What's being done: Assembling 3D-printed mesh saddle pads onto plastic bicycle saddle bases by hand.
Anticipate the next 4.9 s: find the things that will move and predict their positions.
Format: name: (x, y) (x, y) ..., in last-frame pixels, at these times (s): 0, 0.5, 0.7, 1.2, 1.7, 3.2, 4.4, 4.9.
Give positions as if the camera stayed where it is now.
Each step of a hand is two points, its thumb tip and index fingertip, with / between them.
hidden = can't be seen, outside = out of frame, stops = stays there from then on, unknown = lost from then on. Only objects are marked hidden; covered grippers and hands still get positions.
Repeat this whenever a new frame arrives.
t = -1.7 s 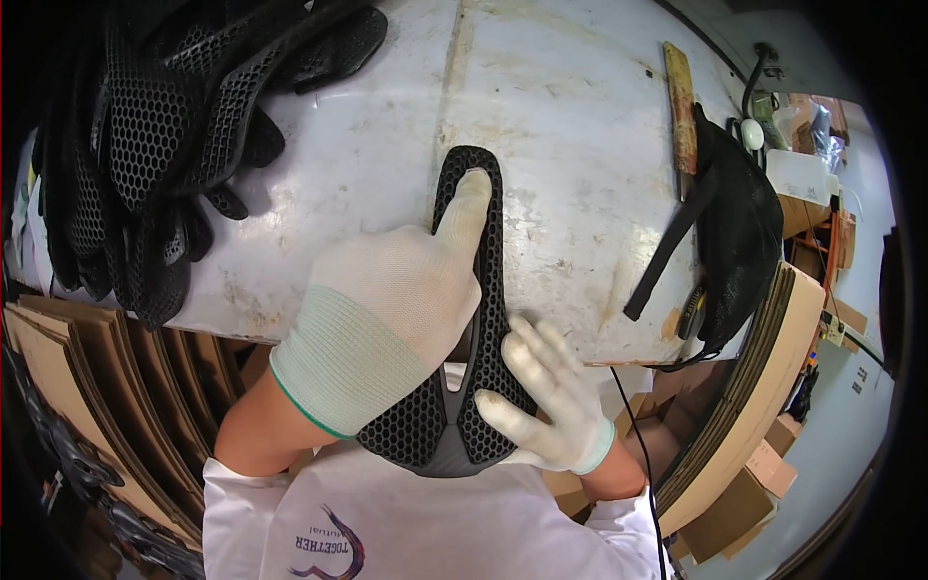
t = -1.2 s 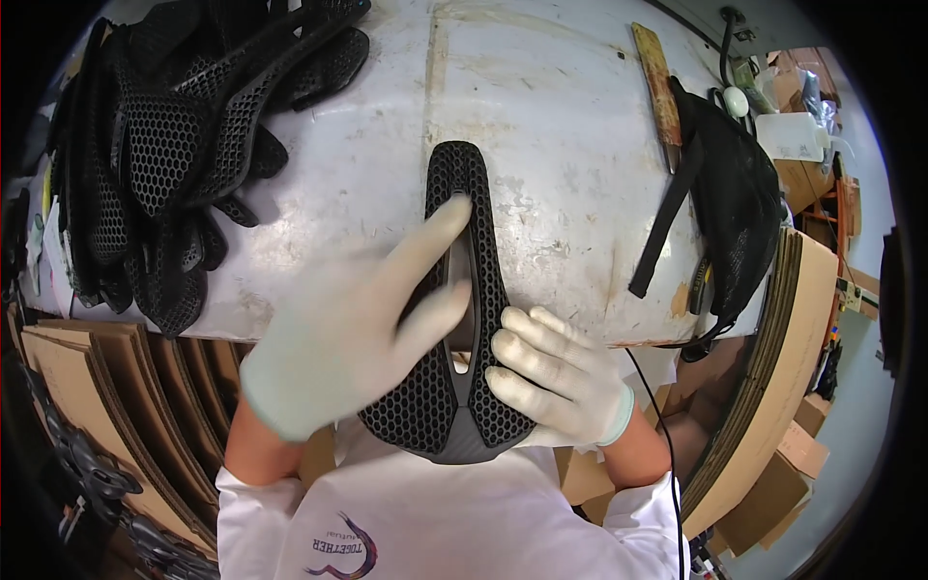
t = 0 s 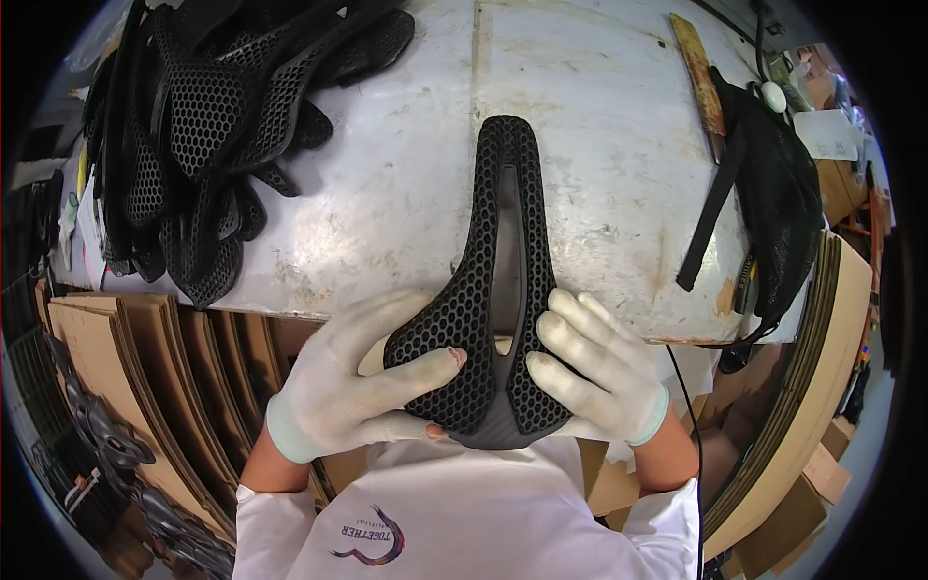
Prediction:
black bicycle saddle with mesh pad: (497, 312) (501, 307) (500, 306) (492, 304) (493, 303) (483, 400) (462, 430) (482, 466)
left hand: (437, 443)/(460, 360) (441, 446)/(459, 364) (444, 445)/(459, 363) (451, 436)/(454, 360) (433, 382)/(442, 350) (479, 398)/(466, 277) (468, 460)/(475, 401) (451, 473)/(478, 449)
right hand: (550, 388)/(529, 360) (547, 389)/(531, 356) (551, 383)/(531, 358) (548, 389)/(528, 364) (548, 390)/(528, 365) (543, 462)/(517, 454) (477, 478)/(476, 389) (454, 531)/(519, 481)

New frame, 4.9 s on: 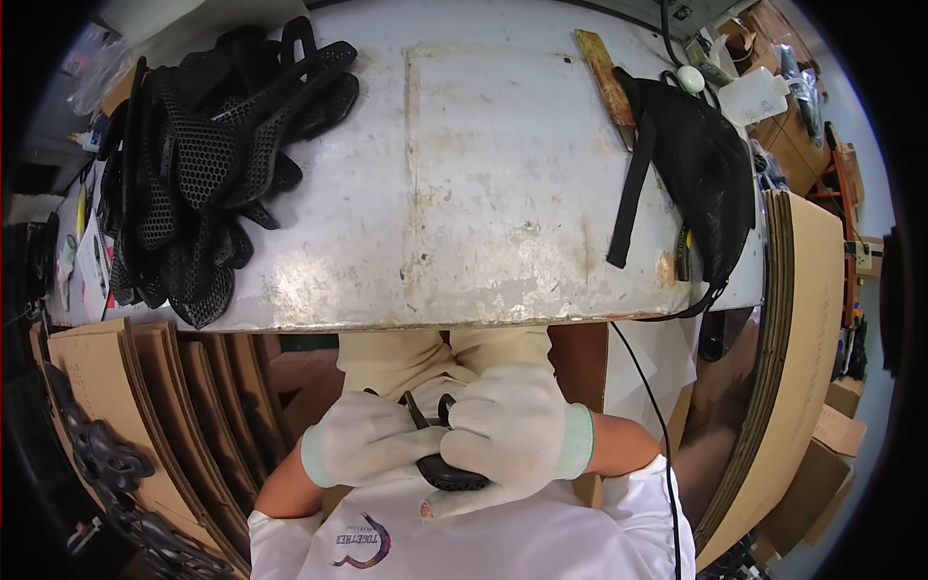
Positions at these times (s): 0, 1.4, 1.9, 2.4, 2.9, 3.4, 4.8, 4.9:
black bicycle saddle with mesh pad: (447, 447) (378, 425) (380, 418) (385, 428) (418, 442) (400, 420) (431, 331) (431, 330)
left hand: (423, 462)/(443, 434) (400, 455)/(408, 431) (391, 476)/(368, 450) (269, 478)/(312, 395) (295, 481)/(352, 443) (305, 452)/(346, 431) (387, 392)/(394, 353) (380, 393)/(390, 357)
right hand: (425, 506)/(479, 452) (417, 498)/(453, 457) (448, 475)/(479, 439) (527, 449)/(531, 414) (548, 474)/(553, 421) (495, 457)/(498, 396) (474, 385)/(541, 354) (473, 386)/(541, 355)

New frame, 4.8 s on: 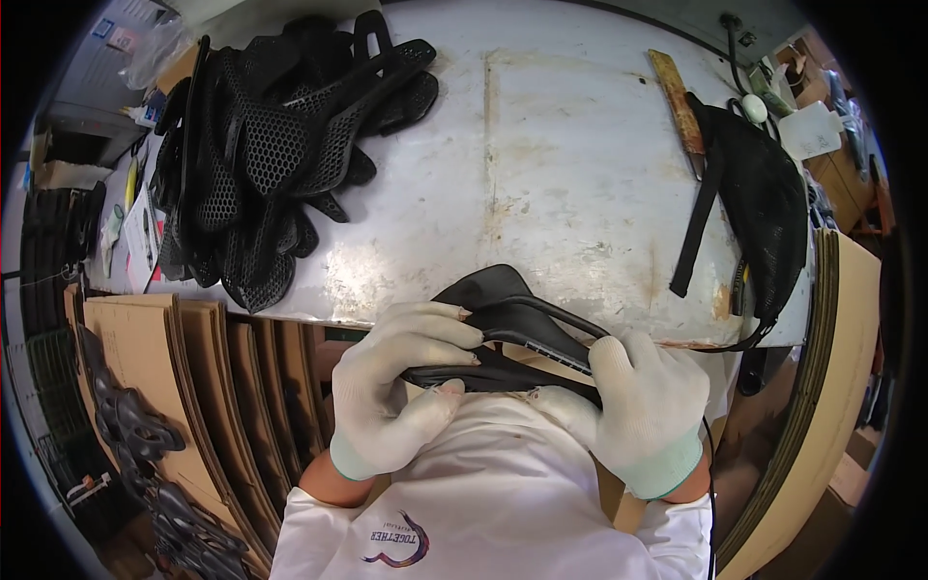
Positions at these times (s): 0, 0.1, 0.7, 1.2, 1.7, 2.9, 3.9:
black bicycle saddle with mesh pad: (500, 341) (501, 340) (492, 333) (497, 328) (499, 328) (500, 321) (500, 314)
left hand: (450, 396)/(463, 359) (444, 397)/(459, 363) (453, 390)/(451, 355) (439, 379)/(442, 344) (431, 388)/(455, 344) (480, 388)/(461, 338) (496, 363)/(444, 320)
right hand: (535, 398)/(602, 373) (533, 399)/(602, 374) (525, 392)/(596, 371) (529, 380)/(602, 351) (528, 377)/(603, 346) (553, 379)/(603, 315) (510, 367)/(587, 335)

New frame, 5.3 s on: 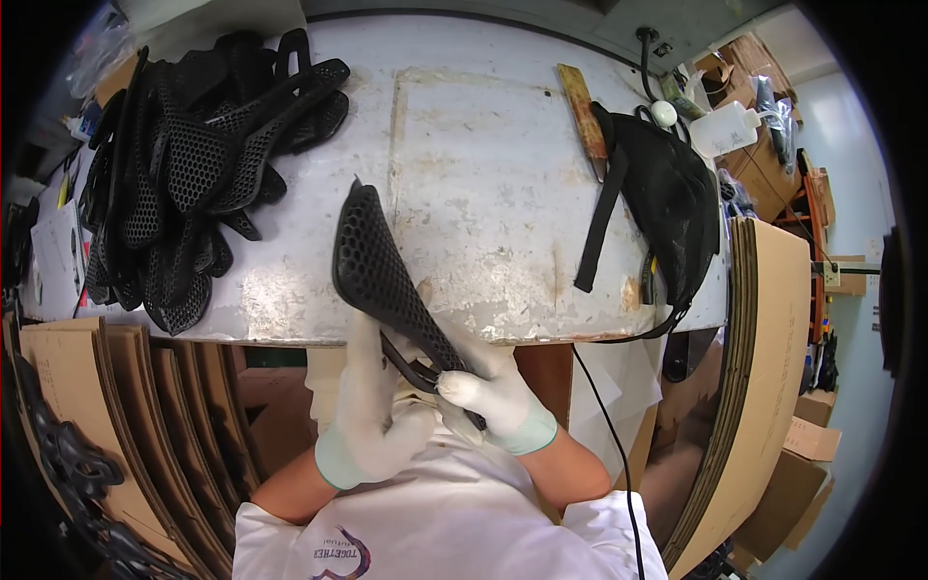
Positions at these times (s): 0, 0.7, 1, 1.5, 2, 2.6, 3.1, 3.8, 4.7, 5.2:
black bicycle saddle with mesh pad: (399, 302) (364, 287) (382, 282) (386, 283) (418, 409) (417, 438) (432, 450) (421, 375) (432, 349) (436, 348)
left hand: (418, 412)/(379, 279) (427, 371)/(358, 277) (421, 362)/(367, 280) (403, 341)/(377, 286) (390, 447)/(419, 428) (384, 483)/(398, 451) (400, 500)/(413, 462) (430, 448)/(429, 391) (458, 424)/(455, 370) (446, 417)/(440, 381)
right hand: (445, 372)/(417, 322) (440, 406)/(407, 345) (435, 406)/(412, 345) (419, 423)/(402, 348) (474, 442)/(479, 359) (455, 487)/(442, 425) (458, 515)/(443, 457) (462, 427)/(459, 374) (476, 396)/(481, 364) (481, 399)/(473, 364)

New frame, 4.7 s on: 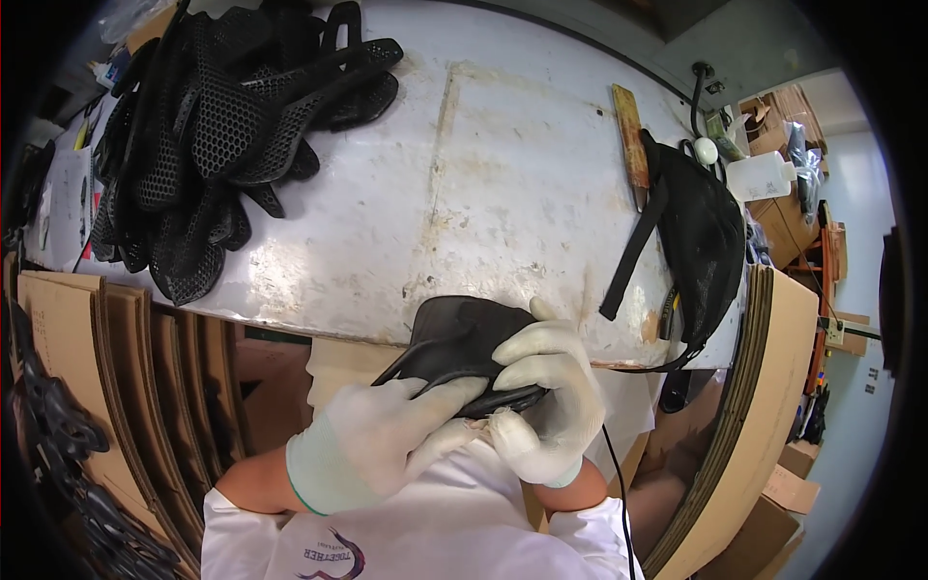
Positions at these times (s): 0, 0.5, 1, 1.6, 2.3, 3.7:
black bicycle saddle with mesh pad: (454, 360) (458, 359) (458, 358) (454, 362) (453, 362) (443, 418)
left hand: (471, 439)/(474, 384) (459, 430)/(456, 392) (455, 434)/(451, 386) (461, 440)/(467, 383) (470, 441)/(474, 381) (407, 448)/(442, 412)
right hand: (492, 412)/(504, 383) (497, 416)/(497, 382) (501, 411)/(496, 385) (456, 427)/(495, 375) (471, 424)/(505, 373) (543, 442)/(502, 389)

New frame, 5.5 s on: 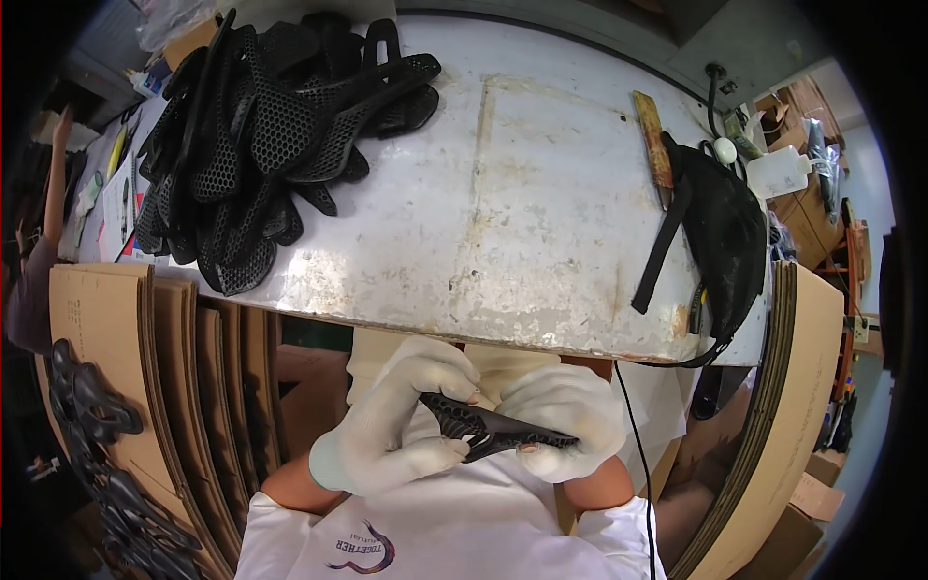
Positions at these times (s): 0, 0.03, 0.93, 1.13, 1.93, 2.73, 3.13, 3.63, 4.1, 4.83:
black bicycle saddle with mesh pad: (486, 429) (486, 429) (487, 433) (490, 432) (488, 417) (506, 423) stops
left hand: (455, 442)/(460, 395) (457, 446)/(463, 396) (481, 456)/(467, 431) (475, 464)/(458, 449) (473, 407)/(474, 352) (509, 433)/(524, 361) (497, 426)/(512, 357) (502, 426)/(512, 358) (496, 434)/(505, 365) (503, 418)/(510, 358)
right hand: (494, 443)/(508, 420) (497, 443)/(510, 420) (525, 422)/(509, 399) (517, 428)/(507, 403) (508, 407)/(524, 345) (525, 420)/(537, 377) (524, 423)/(532, 365) (526, 423)/(530, 374) (522, 416)/(532, 382) (535, 402)/(528, 358)

